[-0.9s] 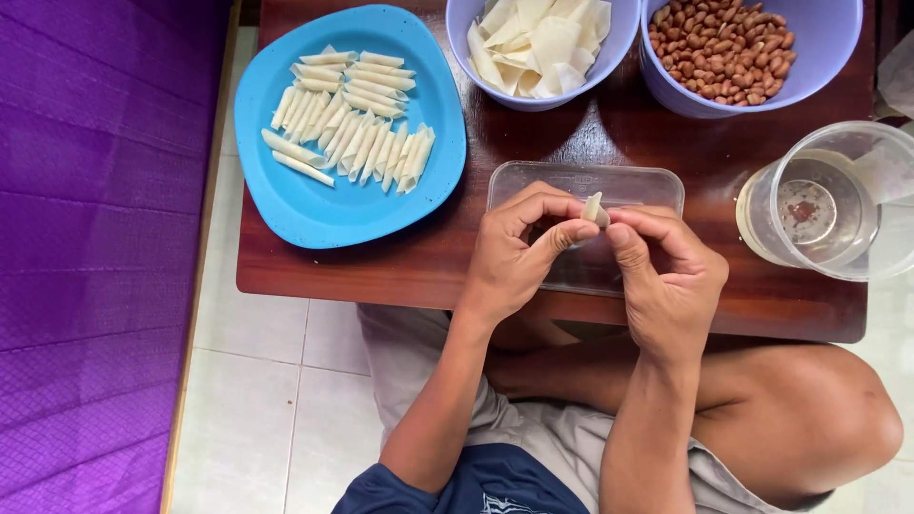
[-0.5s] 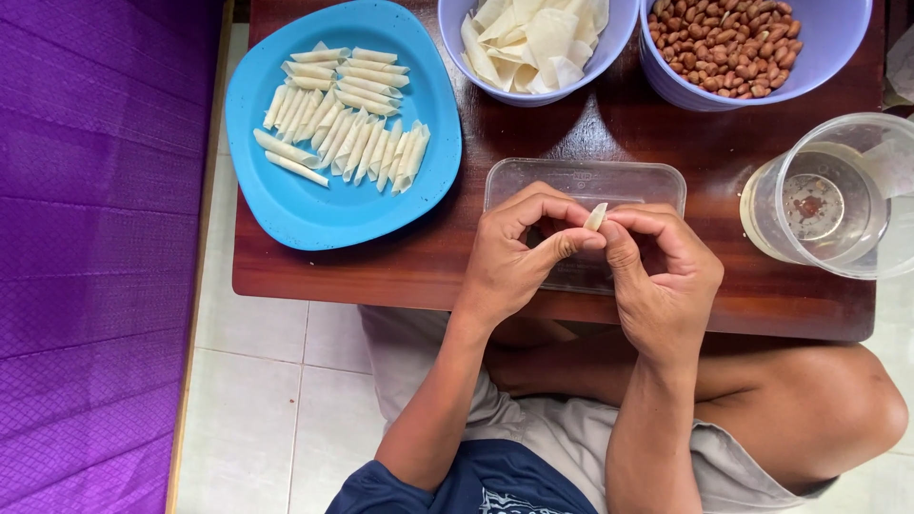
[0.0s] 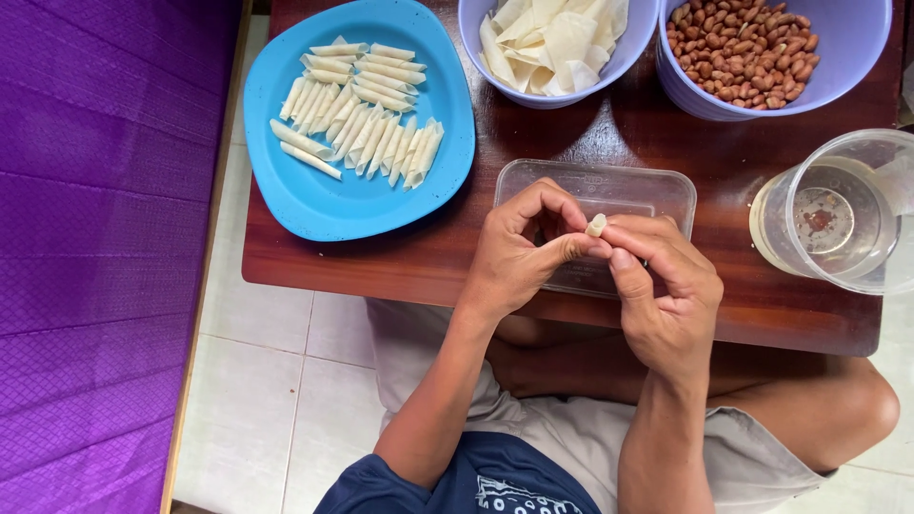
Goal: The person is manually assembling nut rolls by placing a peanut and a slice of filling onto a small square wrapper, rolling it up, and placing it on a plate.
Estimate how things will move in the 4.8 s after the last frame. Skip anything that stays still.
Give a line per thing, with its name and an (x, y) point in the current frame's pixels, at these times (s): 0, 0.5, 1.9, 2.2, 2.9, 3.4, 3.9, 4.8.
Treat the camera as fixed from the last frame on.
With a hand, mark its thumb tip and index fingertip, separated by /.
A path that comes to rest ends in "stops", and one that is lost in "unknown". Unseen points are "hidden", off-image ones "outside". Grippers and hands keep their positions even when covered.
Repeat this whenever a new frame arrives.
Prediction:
small rolled white wrapper (nut roll): (596, 226) (576, 234) (535, 204) (497, 215) (399, 240) (351, 186) (355, 177) (338, 175)
left hand: (606, 246)/(585, 227) (583, 261)/(588, 229) (501, 238)/(506, 236) (495, 236)/(499, 222) (382, 240)/(377, 230) (305, 194)/(298, 177) (316, 170)/(316, 162) (316, 166)/(319, 160)
right hand: (611, 246)/(596, 233) (592, 251)/(591, 234) (544, 218)/(534, 217) (518, 240)/(514, 234) (425, 254)/(418, 248) (368, 189)/(376, 186) (367, 181)/(378, 177) (351, 183)/(366, 182)

